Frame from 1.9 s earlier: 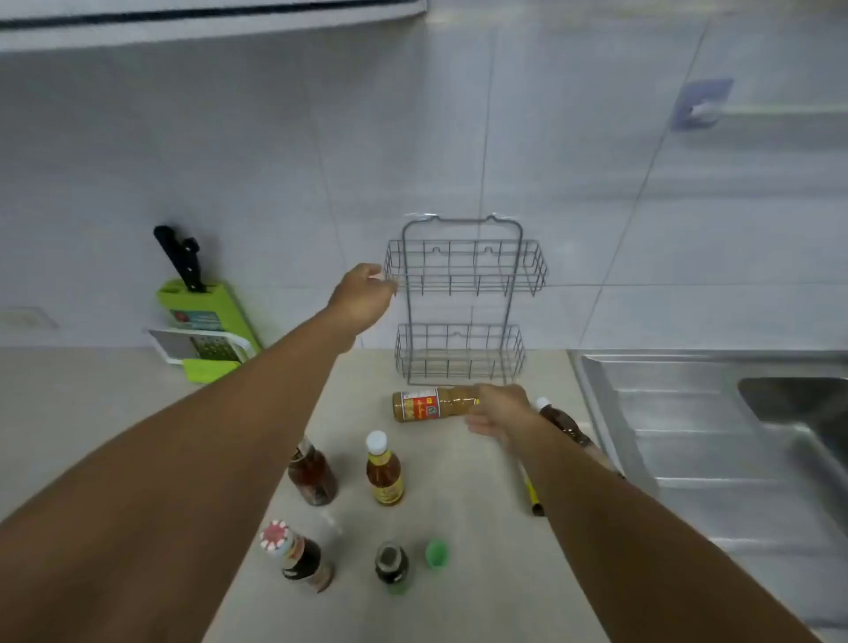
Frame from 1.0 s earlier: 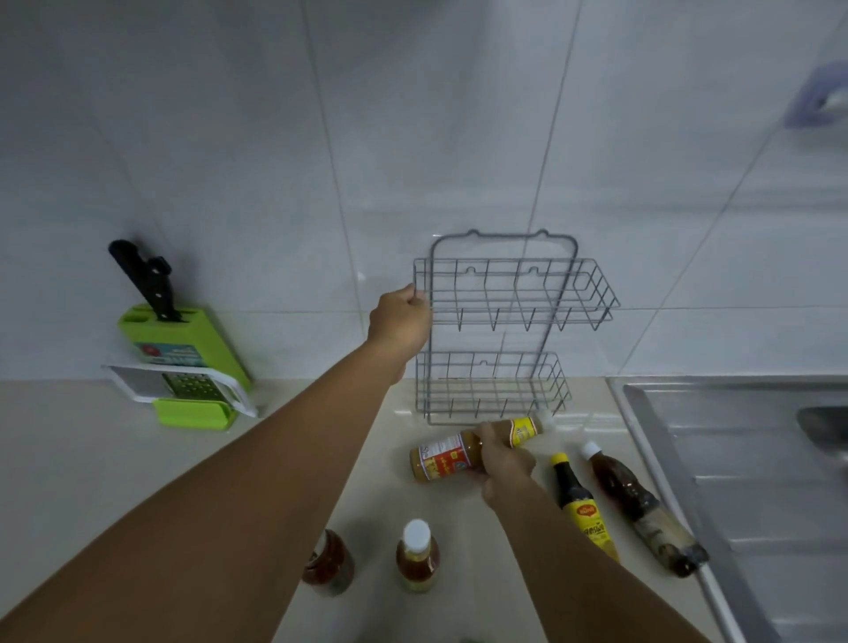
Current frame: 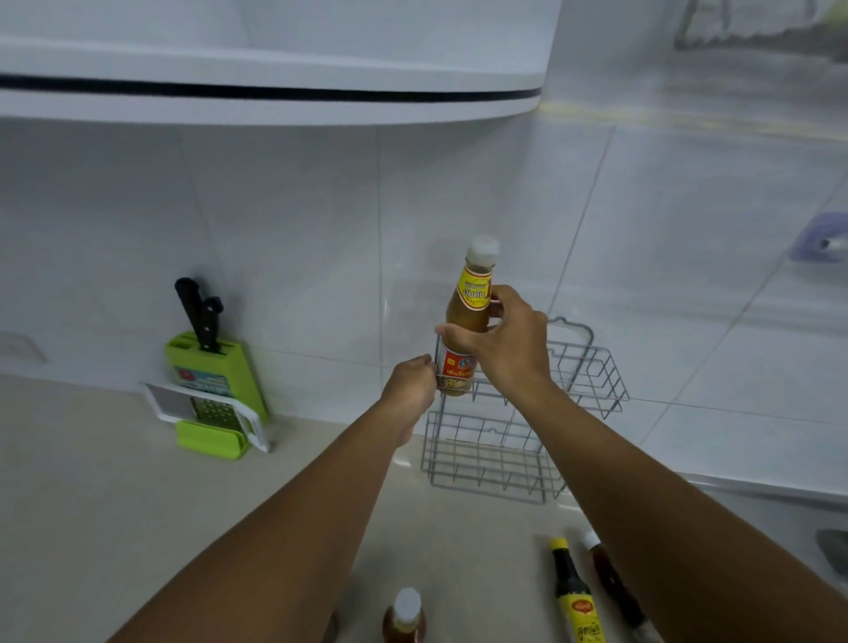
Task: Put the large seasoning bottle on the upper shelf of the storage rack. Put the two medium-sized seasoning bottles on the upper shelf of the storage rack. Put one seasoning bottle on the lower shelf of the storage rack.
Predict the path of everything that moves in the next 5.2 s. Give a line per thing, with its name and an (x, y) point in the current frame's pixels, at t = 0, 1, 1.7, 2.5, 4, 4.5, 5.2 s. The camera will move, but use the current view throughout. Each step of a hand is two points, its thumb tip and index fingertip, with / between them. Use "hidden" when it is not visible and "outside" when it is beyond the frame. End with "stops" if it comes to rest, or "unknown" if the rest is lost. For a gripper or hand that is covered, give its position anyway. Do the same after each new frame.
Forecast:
yellow-capped Maggi bottle: (575, 599) (575, 599) (573, 622) (531, 299) (500, 345) stops
white-capped dark brown sauce bottle: (619, 590) (619, 590) (629, 603) (616, 301) (540, 343) stops
gold-capped red sauce bottle: (318, 619) (318, 619) (318, 619) (318, 619) (318, 619) (318, 619) (289, 588)
left hand: (429, 365)/(450, 364) (572, 496)/(556, 497) (607, 606)/(578, 587) (569, 322)/(548, 269) (491, 334)/(497, 298) (233, 570)/(277, 533) (312, 631)/(325, 578)
right hand: (437, 323)/(478, 291) (640, 476)/(629, 470) (614, 613)/(634, 592) (601, 316)/(617, 284) (535, 366)/(561, 322) (308, 575)/(304, 508) (263, 568)/(306, 531)

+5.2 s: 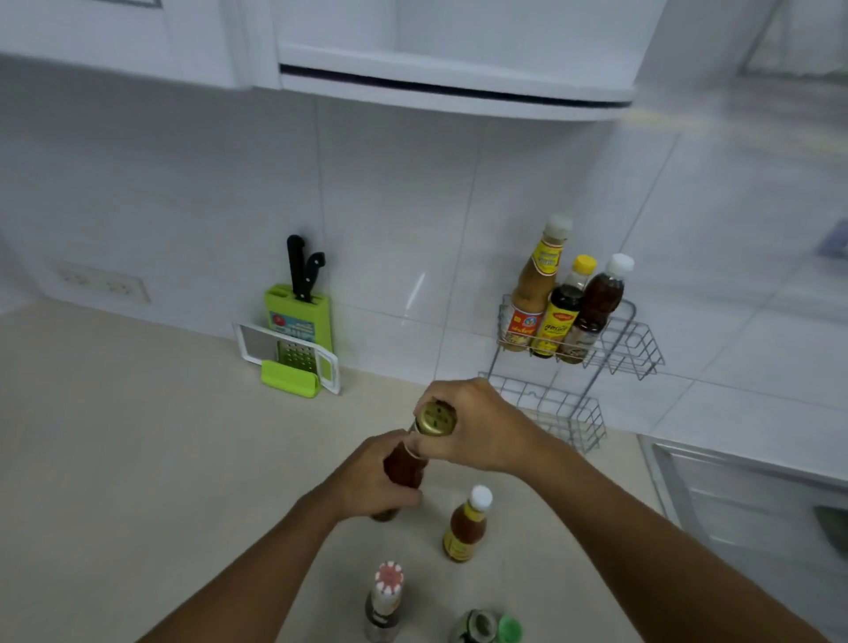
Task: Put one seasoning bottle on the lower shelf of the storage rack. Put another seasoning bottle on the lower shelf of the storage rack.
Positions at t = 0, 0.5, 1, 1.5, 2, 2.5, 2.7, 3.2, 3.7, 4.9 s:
gold-capped red sauce bottle: (408, 459) (497, 369) (551, 375) (544, 395) (525, 384) (497, 383) stops
white-capped chili sauce bottle with yellow label: (466, 525) (466, 525) (466, 525) (466, 525) (466, 525) (466, 525) (466, 525) (466, 525) (470, 524) (577, 405)
left hand: (418, 496)/(426, 462) (493, 403)/(486, 378) (551, 418)/(543, 380) (495, 417)/(494, 364) (475, 416)/(474, 412) (478, 414)/(484, 414) (477, 415)/(483, 414) (456, 433)/(464, 420) (436, 516)/(451, 478) (569, 432)/(573, 386)
right hand: (407, 429)/(428, 415) (547, 304)/(546, 349) (596, 317)/(591, 351) (547, 404)/(554, 385) (524, 392)/(537, 374) (490, 377)/(503, 363) (492, 379)/(505, 360) (513, 399)/(512, 377) (477, 503)/(469, 489) (621, 382)/(609, 397)

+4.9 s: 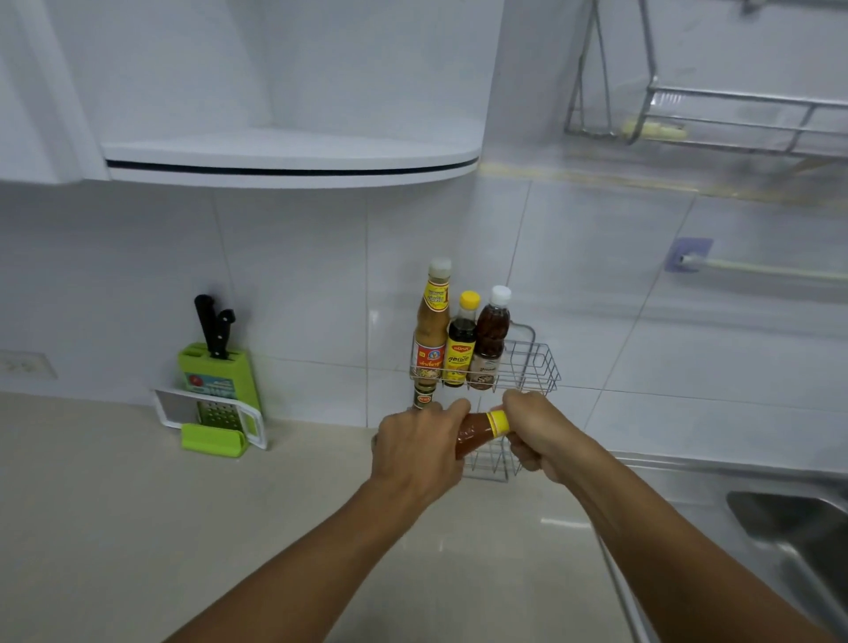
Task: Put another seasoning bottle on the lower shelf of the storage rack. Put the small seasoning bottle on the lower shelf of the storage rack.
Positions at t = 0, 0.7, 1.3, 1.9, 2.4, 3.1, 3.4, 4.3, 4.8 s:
white-capped chili sauce bottle with yellow label: (474, 431) (484, 447) (469, 423) (449, 427) stops
small dark bottle with green label: outside outside outside outside outside outside outside (453, 601) (462, 580)
green bottle cap: outside outside outside outside outside outside outside (483, 582) (511, 515)
left hand: (463, 459)/(462, 415) (481, 467)/(467, 433) (410, 449)/(398, 428) (411, 455)/(415, 435) (405, 458)/(398, 434) (388, 579)/(416, 542) outside/(410, 623) (463, 636)/(462, 612) (468, 598)/(496, 587)
right hand: (505, 404)/(495, 420) (489, 415)/(482, 444) (463, 424)/(473, 407) (440, 420)/(453, 414) (442, 433)/(454, 410) (467, 556)/(448, 533) outside (490, 576)/(462, 553) (511, 530)/(484, 486)

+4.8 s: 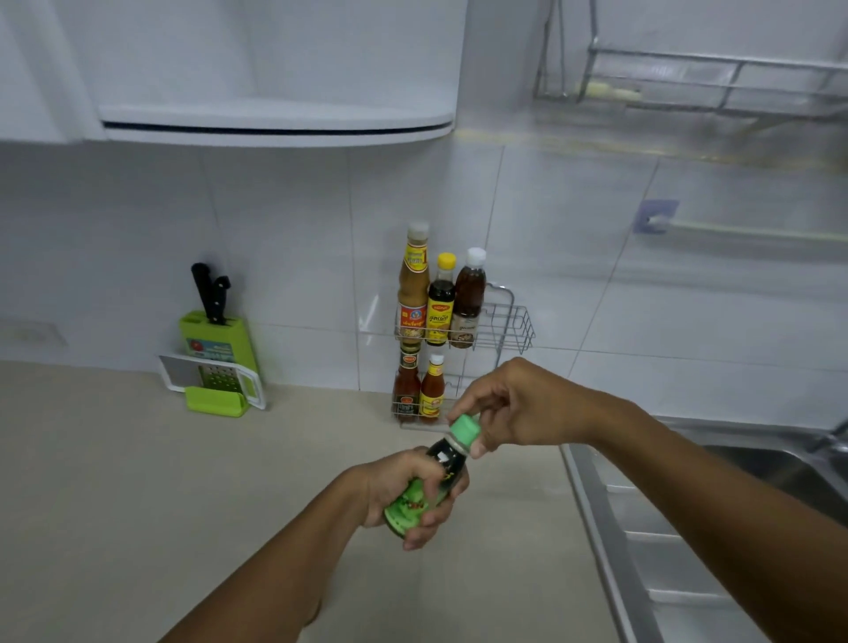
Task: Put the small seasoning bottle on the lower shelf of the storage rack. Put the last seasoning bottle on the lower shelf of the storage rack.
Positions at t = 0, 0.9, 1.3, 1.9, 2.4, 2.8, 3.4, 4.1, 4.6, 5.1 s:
small dark bottle with green label: (425, 487) (447, 440) (449, 439) (454, 399) (471, 380) (456, 390) (453, 397) stops
green bottle cap: (465, 430) (476, 375) (476, 371) (475, 367) (488, 368) (464, 374) (457, 381) stops
dark sauce bottle with red-and-white cap: (294, 572) (294, 572) (294, 572) (294, 572) (294, 572) (294, 572) (294, 572) (294, 572) (291, 559) (355, 485)
left hand: (432, 504)/(457, 496) (469, 444)/(470, 433) (476, 450)/(474, 439) (472, 421)/(463, 393) (402, 412)/(387, 396) (406, 406)/(404, 391) (406, 410)/(391, 395) (273, 491)/(294, 477) (306, 607)/(319, 567) (376, 514)/(377, 489)
right hand: (471, 450)/(449, 416) (455, 372)/(492, 385) (462, 356)/(448, 372) (456, 373)/(459, 388) (470, 373)/(480, 378) (449, 384)/(462, 385) (443, 397)/(457, 391) (386, 498)/(369, 469) (282, 555)/(291, 550) (408, 400)/(402, 418)

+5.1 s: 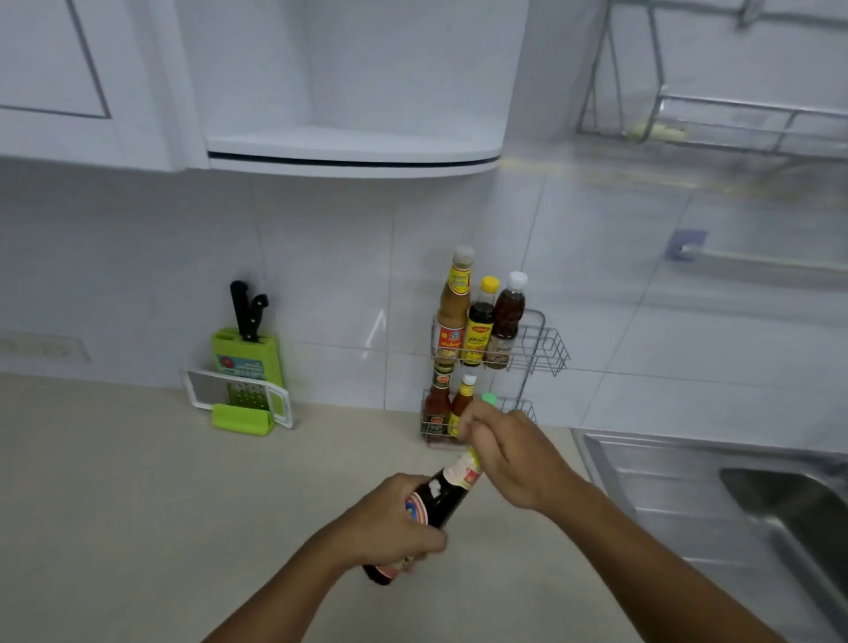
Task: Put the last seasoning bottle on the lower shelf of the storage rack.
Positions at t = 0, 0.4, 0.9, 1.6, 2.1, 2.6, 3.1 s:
dark sauce bottle with red-and-white cap: (431, 506) (482, 486) (499, 423) (543, 396) (518, 405) stops
left hand: (444, 536)/(441, 510) (498, 522)/(497, 496) (506, 450)/(488, 410) (433, 439)/(425, 419) (438, 422)/(439, 418) (439, 425)/(441, 410) (444, 417)/(457, 399)
right hand: (476, 421)/(468, 439) (526, 399)/(510, 419) (523, 381)/(529, 402) (535, 394)/(545, 392) (512, 406)/(523, 399) (500, 409)/(510, 397) (524, 394)/(531, 391)

